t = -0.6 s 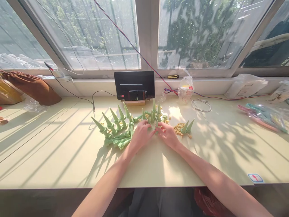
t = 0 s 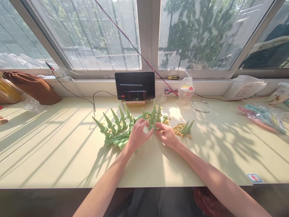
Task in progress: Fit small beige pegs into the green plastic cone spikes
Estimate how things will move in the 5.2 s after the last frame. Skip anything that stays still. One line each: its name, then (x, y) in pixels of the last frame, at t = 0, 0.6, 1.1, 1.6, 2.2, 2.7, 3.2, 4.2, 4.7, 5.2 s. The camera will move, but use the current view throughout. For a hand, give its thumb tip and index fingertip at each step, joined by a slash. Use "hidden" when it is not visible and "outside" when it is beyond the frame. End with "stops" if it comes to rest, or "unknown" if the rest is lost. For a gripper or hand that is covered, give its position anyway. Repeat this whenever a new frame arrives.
small beige peg: hidden hidden hidden hidden hidden (169, 126) (163, 126) (159, 124) hidden hidden
right hand: (157, 132)/(154, 125) (168, 123)/(164, 119) (168, 123)/(163, 118) (173, 123)/(167, 120) (174, 123)/(170, 124) (174, 128)/(169, 128) (166, 127)/(164, 127) (160, 124)/(158, 125) (157, 129)/(156, 127) (157, 128)/(155, 127)

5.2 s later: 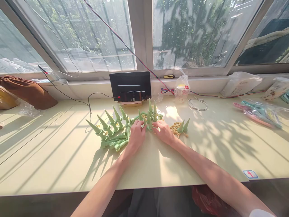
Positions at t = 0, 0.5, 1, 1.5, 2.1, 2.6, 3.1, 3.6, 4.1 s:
left hand: (145, 125)/(146, 126) (146, 124)/(143, 129) (149, 126)/(146, 131) (149, 127)/(148, 131) (149, 129)/(147, 131) (150, 131)/(147, 135) (150, 130)/(149, 134) (150, 127)/(149, 132) (150, 127)/(148, 132)
right hand: (153, 128)/(152, 127) (156, 132)/(155, 131) (153, 135)/(149, 130) (157, 133)/(156, 133) (156, 132)/(155, 131) (157, 129)/(155, 132) (157, 126)/(155, 127) (156, 128)/(153, 128) (155, 128)/(153, 126)

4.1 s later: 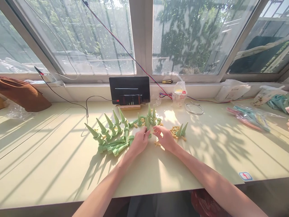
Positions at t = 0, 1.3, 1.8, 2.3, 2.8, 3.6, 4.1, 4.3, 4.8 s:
left hand: (150, 131)/(147, 136) (151, 133)/(148, 137) (151, 133)/(148, 137) (152, 133)/(151, 135) (152, 132)/(152, 133) stops

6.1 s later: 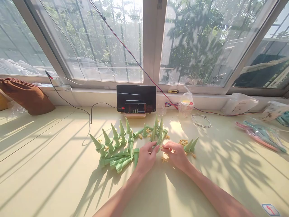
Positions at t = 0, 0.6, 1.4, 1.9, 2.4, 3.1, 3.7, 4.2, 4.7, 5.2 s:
left hand: (159, 146)/(160, 145) (160, 147)/(162, 147) (159, 144)/(158, 150) (159, 146)/(157, 154) (159, 147)/(157, 154) (160, 148)/(163, 148) (160, 147)/(163, 147) (160, 145)/(163, 144) (161, 146)/(163, 143) (161, 146)/(160, 142)
right hand: (162, 148)/(163, 153) (163, 146)/(164, 154) (161, 149)/(161, 149) (164, 150)/(165, 156) (164, 151)/(166, 158) (164, 152)/(166, 159) (163, 152)/(164, 159) (163, 149)/(167, 157) (164, 143)/(166, 150) (166, 143)/(167, 150)

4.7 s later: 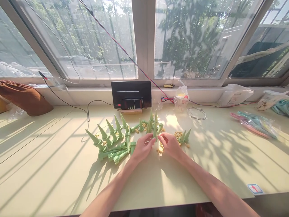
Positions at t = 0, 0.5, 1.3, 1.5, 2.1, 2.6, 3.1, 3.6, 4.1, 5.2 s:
right hand: (159, 136)/(161, 143) (160, 136)/(161, 143) (159, 136)/(162, 144) (159, 135)/(162, 143) (157, 139)/(156, 138) (157, 141)/(156, 143) (156, 140)/(159, 143) (157, 138)/(160, 144) (157, 136)/(159, 142) (157, 139)/(157, 140)

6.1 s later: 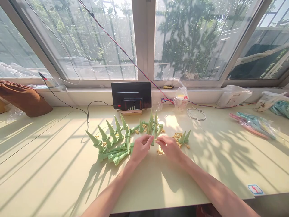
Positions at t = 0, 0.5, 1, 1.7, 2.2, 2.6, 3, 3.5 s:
left hand: (154, 137)/(154, 142) (155, 139)/(155, 139) (155, 141)/(154, 138) (157, 142)/(155, 138) (156, 140)/(155, 136) (153, 136)/(155, 138) (153, 136)/(155, 140) (155, 138)/(155, 141)
right hand: (158, 141)/(158, 144) (158, 141)/(159, 146) (157, 140)/(159, 146) (157, 137)/(162, 145) (159, 136)/(158, 138) (159, 138)/(156, 139) (160, 139)/(157, 142) (159, 140)/(159, 143)

